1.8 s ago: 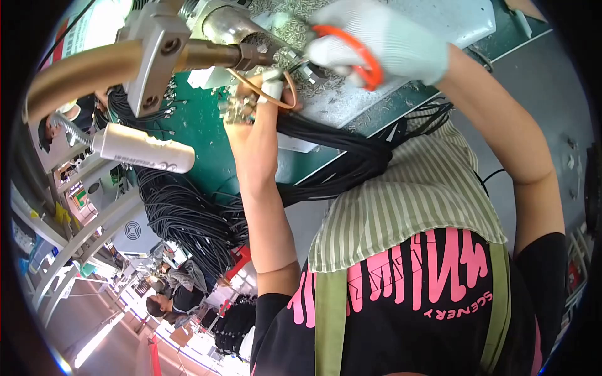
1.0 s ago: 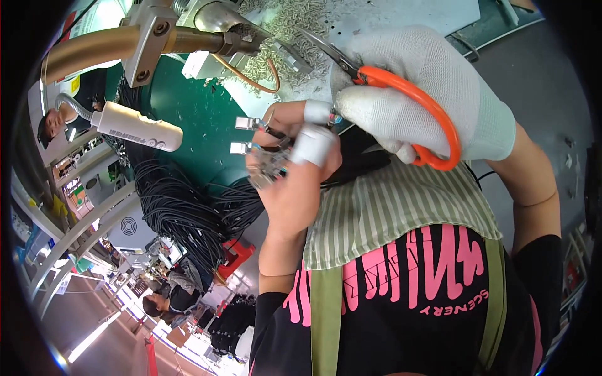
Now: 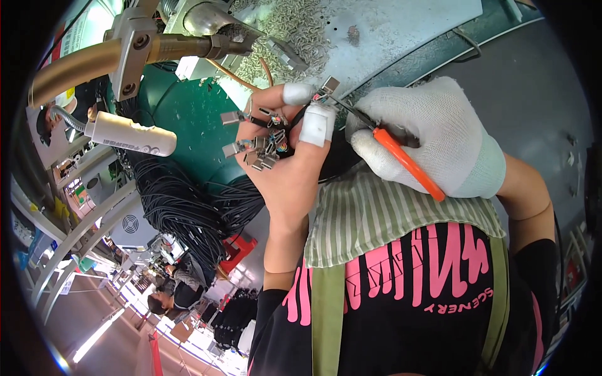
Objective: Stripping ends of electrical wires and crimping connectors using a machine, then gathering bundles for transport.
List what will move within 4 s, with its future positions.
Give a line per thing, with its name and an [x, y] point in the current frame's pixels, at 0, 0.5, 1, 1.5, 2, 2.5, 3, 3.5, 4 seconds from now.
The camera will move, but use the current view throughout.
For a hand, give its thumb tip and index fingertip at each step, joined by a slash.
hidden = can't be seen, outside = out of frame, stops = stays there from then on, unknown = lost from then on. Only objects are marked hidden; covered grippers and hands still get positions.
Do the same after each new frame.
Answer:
orange-handled scissors: [386, 139] [381, 131] [387, 136] [381, 99] [311, 26] [311, 26] [316, 26] [347, 106] [367, 117]
bundle of black cables with metal connectors: [337, 160] [341, 157] [346, 159] [331, 151] [312, 122] [314, 121] [315, 123] [353, 161] [335, 164]
left hand: [321, 109]/[298, 93] [324, 108]/[301, 91] [330, 103]/[310, 91] [279, 102]/[273, 96] [269, 64]/[264, 63] [271, 71]/[264, 59] [268, 78]/[264, 67] [327, 150]/[332, 132] [296, 125]/[280, 117]
right hand: [369, 141]/[376, 132] [374, 129]/[377, 110] [374, 133]/[378, 121] [352, 105]/[360, 101] [281, 40]/[309, 56] [287, 51]/[305, 54] [300, 36]/[321, 40] [310, 135]/[335, 115] [329, 108]/[348, 87]

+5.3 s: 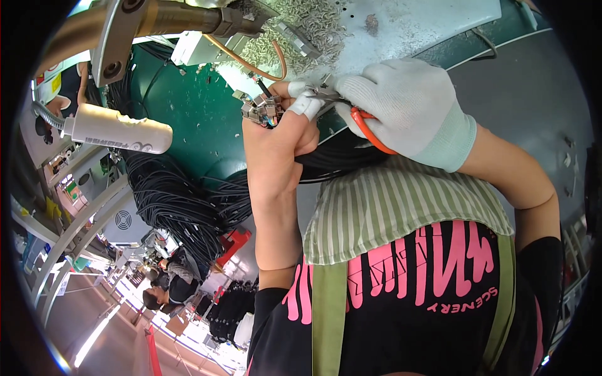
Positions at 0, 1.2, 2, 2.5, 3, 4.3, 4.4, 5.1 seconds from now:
orange-handled scissors: [359, 117] [325, 15] [333, 4] [355, 7] [456, 95] [369, 118] [371, 119] [327, 14]
bundle of black cables with metal connectors: [337, 156] [331, 115] [329, 117] [325, 115] [403, 173] [345, 156] [342, 156] [330, 117]
left hand: [310, 103]/[305, 88] [283, 51]/[274, 52] [288, 48]/[276, 39] [268, 69]/[266, 58] [390, 178]/[409, 154] [329, 101]/[313, 93] [326, 100]/[313, 92] [277, 47]/[275, 51]
right hand: [353, 103]/[354, 89] [299, 21]/[330, 27] [294, 16]/[328, 42] [326, 18]/[360, 34] [411, 112]/[406, 86] [366, 108]/[372, 94] [370, 111]/[372, 96] [292, 21]/[324, 39]

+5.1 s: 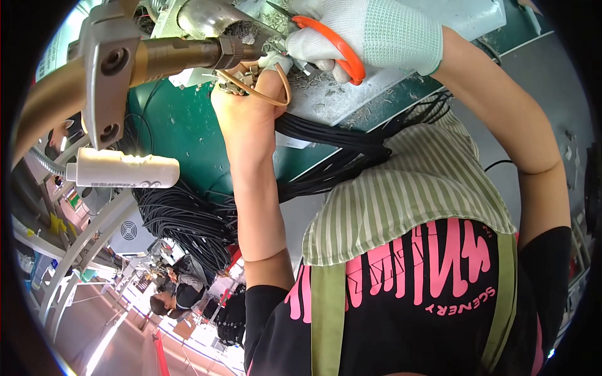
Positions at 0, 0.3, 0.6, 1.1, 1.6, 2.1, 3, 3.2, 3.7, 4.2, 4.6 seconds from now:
orange-handled scissors: [325, 33] [330, 26] [331, 27] [381, 20] [416, 130] [424, 151] [401, 153] [403, 146] [332, 22] stops
bundle of black cables with metal connectors: [331, 135] [332, 136] [334, 137] [331, 143] [379, 181] [381, 179] [378, 173] [352, 167] [331, 132] stops
left hand: [276, 65]/[273, 70] [279, 69]/[273, 72] [277, 68]/[272, 72] [271, 98]/[266, 91] [360, 176]/[352, 148] [362, 149]/[349, 137] [358, 127]/[341, 126] [325, 129]/[312, 124] [281, 67]/[272, 67] [289, 73]/[272, 64] [284, 71]/[271, 62]
right hand: [290, 42]/[323, 59] [295, 44]/[328, 64] [297, 43]/[329, 65] [334, 28]/[363, 23] [380, 140]/[388, 120] [404, 144]/[406, 122] [402, 142]/[406, 131] [392, 149]/[402, 142] [289, 40]/[326, 65] [295, 40]/[330, 65] [293, 42]/[325, 64]

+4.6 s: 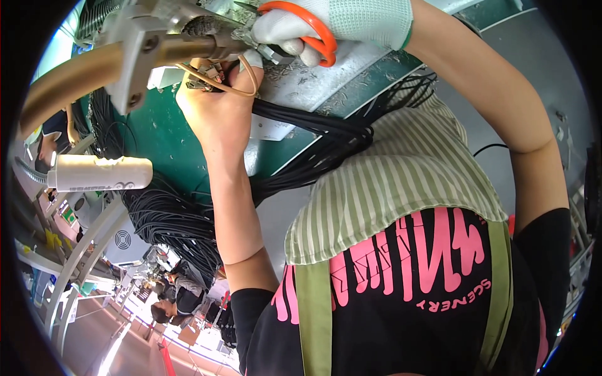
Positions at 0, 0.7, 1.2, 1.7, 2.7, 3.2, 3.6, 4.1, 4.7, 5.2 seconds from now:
orange-handled scissors: [296, 11] [404, 125] [403, 132] [416, 156] [362, 135] [301, 17] [292, 10] [294, 9] [399, 8] [399, 68]
bundle of black cables with metal connectors: [312, 121] [365, 179] [342, 181] [329, 168] [331, 167] [310, 128] [304, 124] [308, 125] [319, 160] [350, 161]
left hand: [256, 63]/[242, 56] [339, 170]/[341, 153] [304, 135]/[293, 121] [279, 110]/[267, 105] [307, 117]/[294, 113] [243, 61]/[240, 58] [250, 61]/[240, 69] [256, 68]/[247, 66] [275, 137]/[281, 128] [325, 147]/[310, 126]
right hand: [259, 32]/[293, 51] [360, 79]/[374, 64] [341, 105]/[348, 70] [393, 142]/[385, 117] [359, 120]/[361, 105] [271, 31]/[300, 41] [253, 36]/[279, 50] [264, 39]/[297, 48] [333, 6]/outside [343, 109]/[349, 123]

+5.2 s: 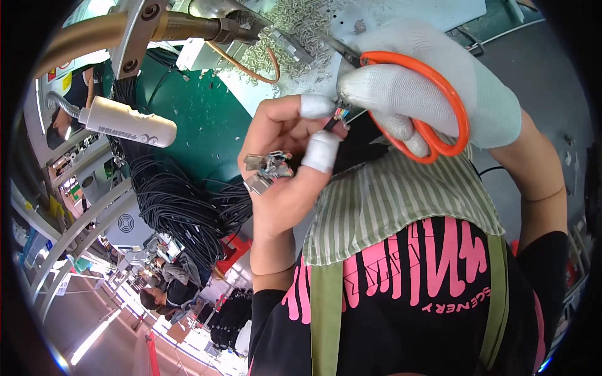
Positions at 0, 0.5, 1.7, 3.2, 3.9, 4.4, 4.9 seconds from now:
orange-handled scissors: [400, 62] [366, 127] [338, 33] [393, 18] [425, 85] [382, 133] [398, 131]
bundle of black cables with metal connectors: [357, 147] [342, 154] [323, 126] [325, 139] [376, 130] [349, 152] [364, 145]
left hand: [336, 132]/[323, 113] [308, 112]/[293, 108] [266, 66]/[266, 64] [280, 110]/[281, 100] [348, 130]/[343, 114] [324, 116]/[320, 104] [344, 104]/[326, 88]
right hand: [352, 92]/[358, 109] [354, 104]/[358, 85] [308, 46]/[325, 47] [354, 12]/[385, 11] [387, 105]/[398, 120] [390, 112]/[374, 94] [397, 122]/[394, 103]

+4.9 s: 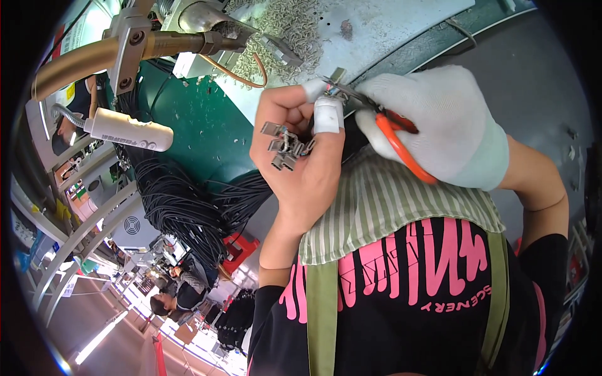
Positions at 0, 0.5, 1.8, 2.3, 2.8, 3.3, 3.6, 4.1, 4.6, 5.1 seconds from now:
orange-handled scissors: [386, 126] [386, 134] [306, 19] [305, 21] [320, 17] [357, 80] [361, 74] [360, 125] [350, 113] [311, 25]
bundle of black cables with metal connectors: [352, 141] [343, 154] [310, 116] [314, 117] [313, 113] [360, 147] [334, 147] [326, 149] [331, 148] [318, 123]
left hand: [331, 102]/[312, 88] [334, 119]/[308, 108] [265, 62]/[258, 61] [266, 65]/[258, 54] [260, 77]/[260, 71] [340, 140]/[346, 125] [300, 119]/[289, 100] [291, 98]/[272, 91] [312, 101]/[298, 95] [261, 64]/[262, 66]
right hand: [385, 118]/[380, 99] [370, 139]/[372, 128] [276, 34]/[305, 51] [277, 43]/[306, 55] [294, 33]/[320, 42] [321, 109]/[333, 83] [328, 121]/[326, 96] [349, 128]/[356, 109] [347, 101]/[356, 91] [285, 35]/[311, 48]

